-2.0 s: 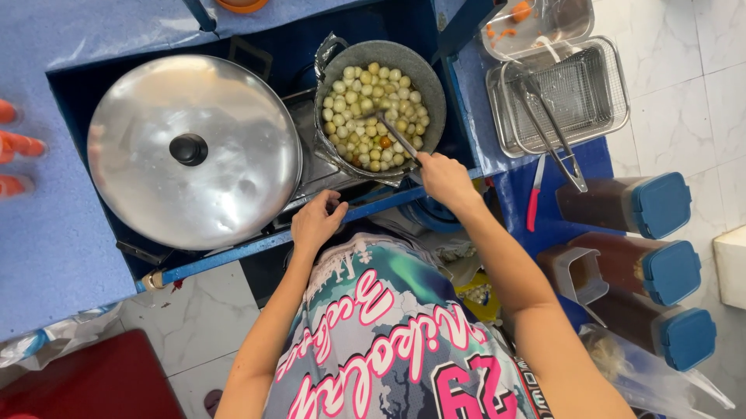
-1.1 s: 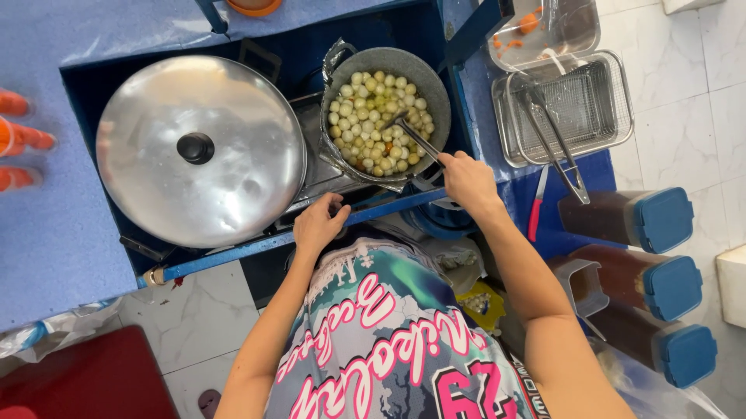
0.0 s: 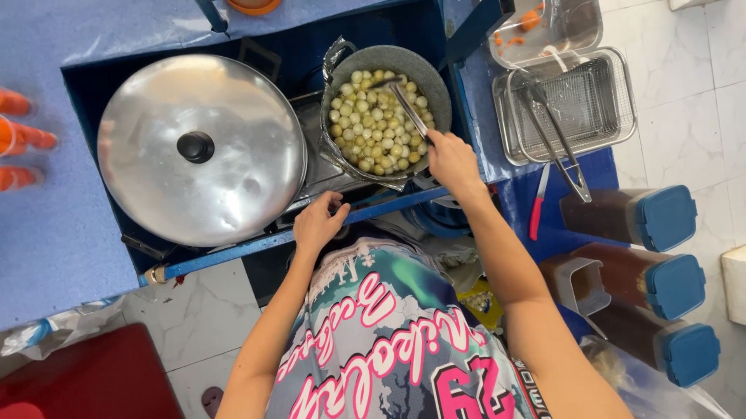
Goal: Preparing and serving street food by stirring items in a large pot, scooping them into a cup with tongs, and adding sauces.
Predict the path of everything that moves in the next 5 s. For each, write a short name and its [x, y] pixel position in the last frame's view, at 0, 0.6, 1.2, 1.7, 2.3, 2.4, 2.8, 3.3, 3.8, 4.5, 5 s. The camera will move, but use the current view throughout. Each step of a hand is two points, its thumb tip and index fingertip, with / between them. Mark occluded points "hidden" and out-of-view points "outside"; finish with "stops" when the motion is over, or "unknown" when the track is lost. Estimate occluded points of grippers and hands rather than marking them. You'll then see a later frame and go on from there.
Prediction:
metal ladle with black handle: [409, 111] [427, 121] [435, 115] [443, 127] [435, 153] [437, 161] [374, 162] [415, 135] [427, 139] [412, 154] [450, 154]
right hand: [432, 148]/[427, 135] [451, 159]/[449, 146] [458, 155]/[455, 139] [479, 146]/[471, 143] [472, 171]/[468, 168] [471, 175]/[469, 170] [404, 186]/[400, 181] [436, 177]/[435, 162] [451, 184]/[449, 165] [449, 194]/[438, 177] [489, 182]/[478, 166]

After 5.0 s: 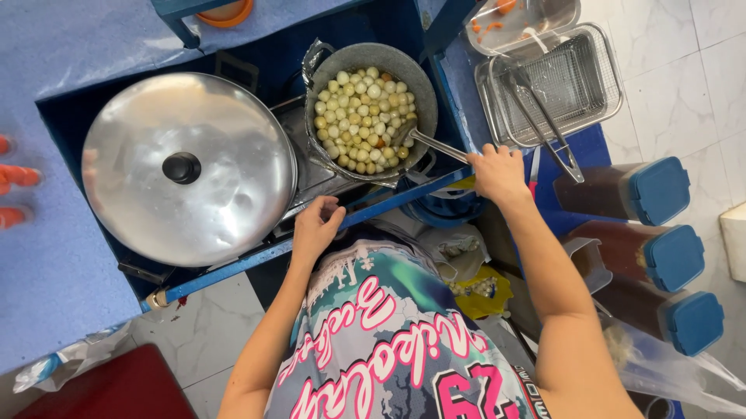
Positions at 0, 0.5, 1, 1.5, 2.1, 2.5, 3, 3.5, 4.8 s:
metal ladle with black handle: [438, 145] [456, 153] stops
left hand: [344, 209]/[338, 202] [418, 252]/[431, 223] [400, 269]/[410, 246] [322, 282]/[314, 301] [327, 338]/[308, 320] [330, 319]/[316, 301] [336, 313]/[328, 297] [365, 325]/[352, 313] [373, 309]/[362, 300]
right hand: [480, 170]/[468, 155] [414, 198]/[388, 183] [429, 293]/[430, 285] [465, 327]/[464, 317] [476, 341]/[474, 332] [474, 334]/[473, 324] [454, 344]/[457, 339] [446, 338]/[444, 326] [453, 360]/[453, 355]

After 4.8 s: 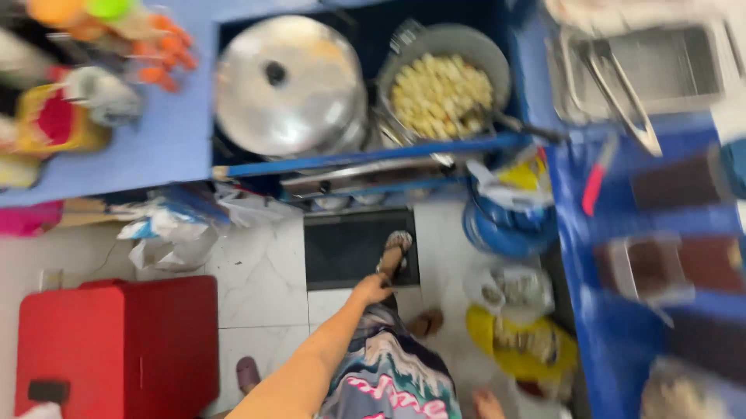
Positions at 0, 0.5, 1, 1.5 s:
left hand: [392, 291]/[386, 282] [367, 321]/[363, 308] [382, 295]/[377, 279] [383, 287]/[381, 273]
right hand: [465, 395]/[469, 395] [486, 373]/[487, 373] [503, 341]/[518, 345] [493, 333]/[507, 342]

